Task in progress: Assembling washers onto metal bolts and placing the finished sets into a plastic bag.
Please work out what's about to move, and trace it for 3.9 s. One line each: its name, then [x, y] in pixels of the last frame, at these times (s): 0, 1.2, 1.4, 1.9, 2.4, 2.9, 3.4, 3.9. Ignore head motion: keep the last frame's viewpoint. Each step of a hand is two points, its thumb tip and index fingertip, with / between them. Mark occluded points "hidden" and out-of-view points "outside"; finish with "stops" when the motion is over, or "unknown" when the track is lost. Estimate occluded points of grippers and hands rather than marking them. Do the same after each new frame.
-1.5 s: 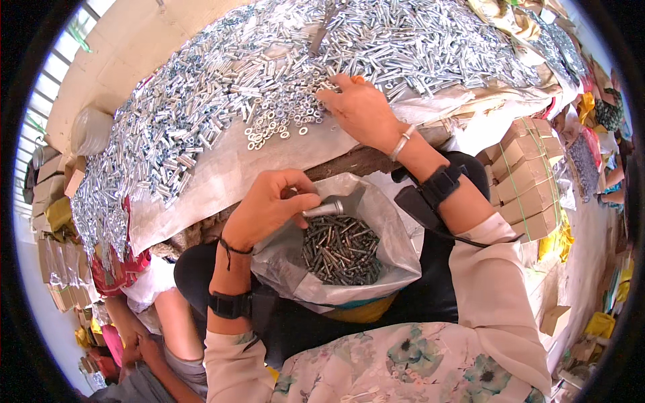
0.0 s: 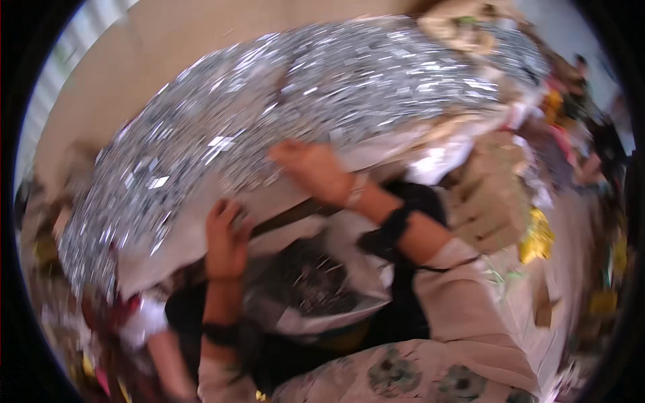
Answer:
silver sleeved bolt: hidden [241, 219] [238, 213] [255, 203] [263, 203] [258, 211] [258, 205] [260, 211]
left hand: [239, 213]/[232, 201] [231, 208]/[241, 209] [238, 205]/[246, 207] [258, 208]/[260, 209] [268, 209]/[267, 207] [261, 209]/[264, 210] [259, 206]/[263, 209] [263, 211]/[267, 211]
right hand: [287, 168]/[277, 157] [254, 191]/[252, 187] [255, 186]/[254, 183] [254, 185]/[255, 191] [263, 188]/[260, 195] [276, 172]/[278, 164] [265, 181]/[268, 178] [267, 197]/[265, 196]

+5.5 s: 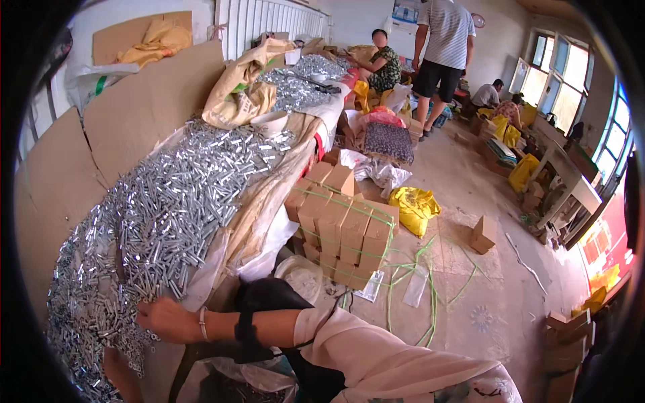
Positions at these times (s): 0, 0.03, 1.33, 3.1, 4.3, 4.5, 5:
silver sleeved bolt: hidden hidden [152, 368] [160, 374] [167, 365] [168, 364] [157, 370]
left hand: [120, 357]/[118, 356] [122, 356]/[122, 356] [152, 372]/[149, 361] [174, 381]/[164, 370] [171, 374]/[179, 371] [171, 367]/[179, 364] [158, 366]/[163, 366]
right hand: [156, 327]/[150, 321] [156, 327]/[151, 320] [160, 350]/[153, 350] [180, 354]/[169, 353] [165, 352]/[160, 348] [172, 357]/[162, 355] [156, 340]/[153, 339]

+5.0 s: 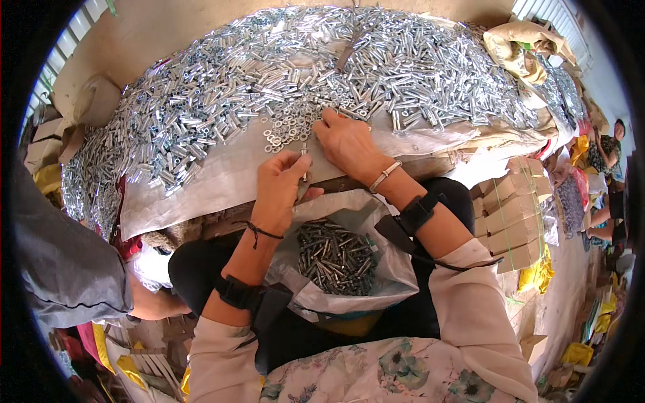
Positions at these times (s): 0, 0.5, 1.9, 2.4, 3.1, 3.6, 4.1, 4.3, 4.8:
silver sleeved bolt: [303, 159] [317, 161] [325, 168] [329, 170] [328, 171] [324, 170] [322, 167] [317, 161] hidden
small metal washer: hidden [319, 153] [327, 160] [333, 162] [330, 159] [328, 156] hidden hidden hidden
left hand: [311, 157]/[313, 161] [321, 160]/[322, 163] [329, 168]/[330, 170] [332, 170]/[333, 170] [332, 172]/[334, 171] [326, 166]/[326, 167] [324, 164]/[325, 161] [320, 161]/[315, 158] [328, 225]/[336, 210]
right hand: [326, 137]/[324, 133] [332, 156]/[326, 146] [337, 152]/[333, 150] [333, 149]/[331, 145] [328, 152]/[327, 149] [334, 147]/[334, 144] [313, 180]/[314, 150] [297, 288]/[272, 245] [411, 145]/[410, 137]

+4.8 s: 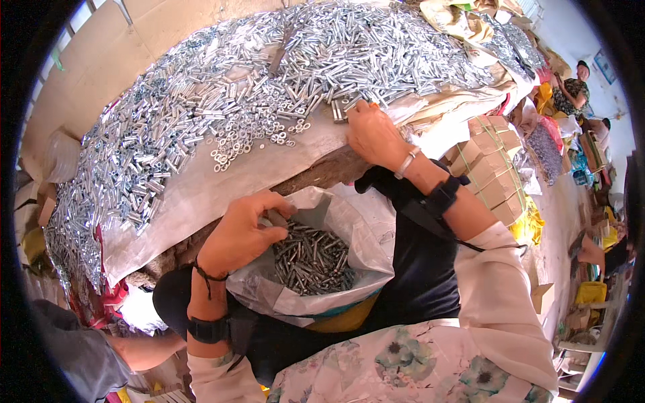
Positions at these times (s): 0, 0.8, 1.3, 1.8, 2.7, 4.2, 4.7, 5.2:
silver metal sleeve: hidden hidden hidden hidden [238, 165] [248, 179] [246, 180] [241, 185]
silver bolt: hidden hidden hidden hidden [249, 140] [246, 164] [244, 168] [237, 166]
left hand: [283, 232]/[288, 216] [278, 199]/[283, 193] [276, 192]/[281, 188] [270, 182]/[273, 180] [229, 168]/[231, 166] [250, 173]/[259, 179] [250, 175]/[253, 176] [240, 171]/[243, 174]
right hand: [355, 133]/[353, 124] [369, 104]/[370, 98] [324, 107]/[326, 105] [329, 108]/[335, 107] [255, 151]/[247, 136] [254, 152]/[248, 150] [256, 163]/[246, 158] [254, 152]/[253, 148]

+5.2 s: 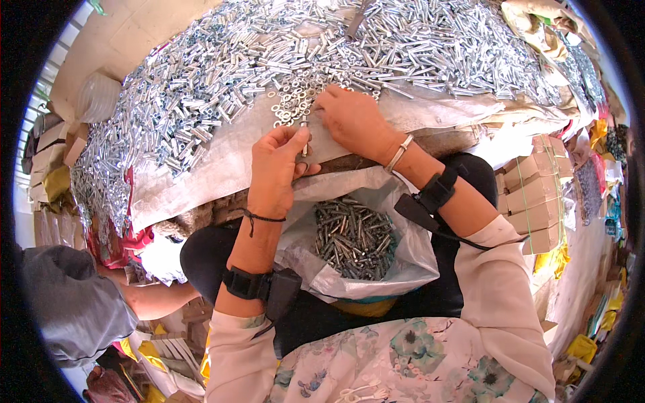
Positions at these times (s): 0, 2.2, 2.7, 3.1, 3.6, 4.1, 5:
silver metal sleeve: [304, 146] hidden [323, 140] [298, 148] hidden hidden hidden
silver bolt: [303, 125] hidden [329, 130] hidden hidden hidden hidden
left hand: [307, 131]/[308, 134] [335, 146]/[335, 146] [327, 138]/[325, 139] [295, 124]/[296, 124] [314, 159]/[310, 159] [247, 106]/[241, 111] [318, 142]/[326, 138]
right hand: [323, 113]/[322, 108] [351, 122]/[340, 113] [337, 118]/[335, 118] [296, 262]/[267, 238] [388, 93]/[388, 87] [385, 92]/[385, 89] [325, 114]/[317, 94]

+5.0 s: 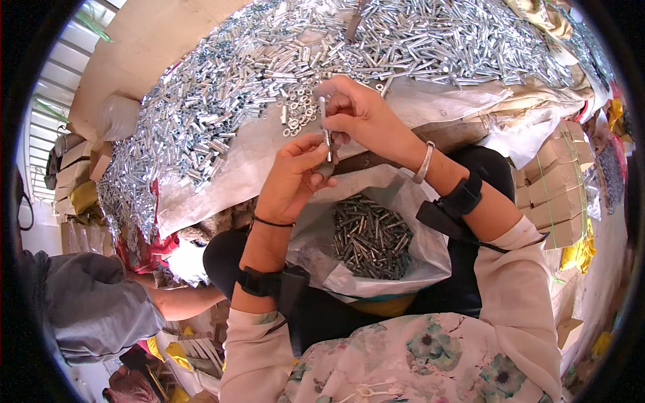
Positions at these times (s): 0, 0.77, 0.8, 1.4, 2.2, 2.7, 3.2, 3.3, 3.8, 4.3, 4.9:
silver metal sleeve: [329, 151] [304, 153] [307, 154] [318, 163] [319, 161] [321, 158] [330, 157] [333, 158] [331, 153] [315, 154] hidden
silver bolt: [324, 114] [322, 128] [322, 129] [321, 139] [318, 141] [320, 133] [331, 133] [334, 131] [336, 137] hidden hidden
small metal washer: hidden hidden hidden hidden [318, 138] [320, 132] [331, 132] [335, 132] hidden hidden hidden
left hand: [324, 148]/[332, 143] [291, 135]/[306, 140] [297, 136]/[312, 141] [324, 145]/[331, 150] [323, 147]/[325, 149] [324, 140]/[326, 147] [333, 141]/[335, 146] [337, 141]/[339, 148] [338, 145]/[338, 146] [322, 139]/[323, 136] [288, 120]/[281, 116]
right hand: [327, 121]/[318, 102] [326, 120]/[323, 116] [327, 119]/[326, 115] [332, 130]/[322, 123] [329, 138]/[323, 131] [359, 104]/[360, 100] [347, 112]/[345, 105] [344, 128]/[339, 123] [342, 127]/[340, 122] [343, 155]/[318, 131] [389, 95]/[383, 92]

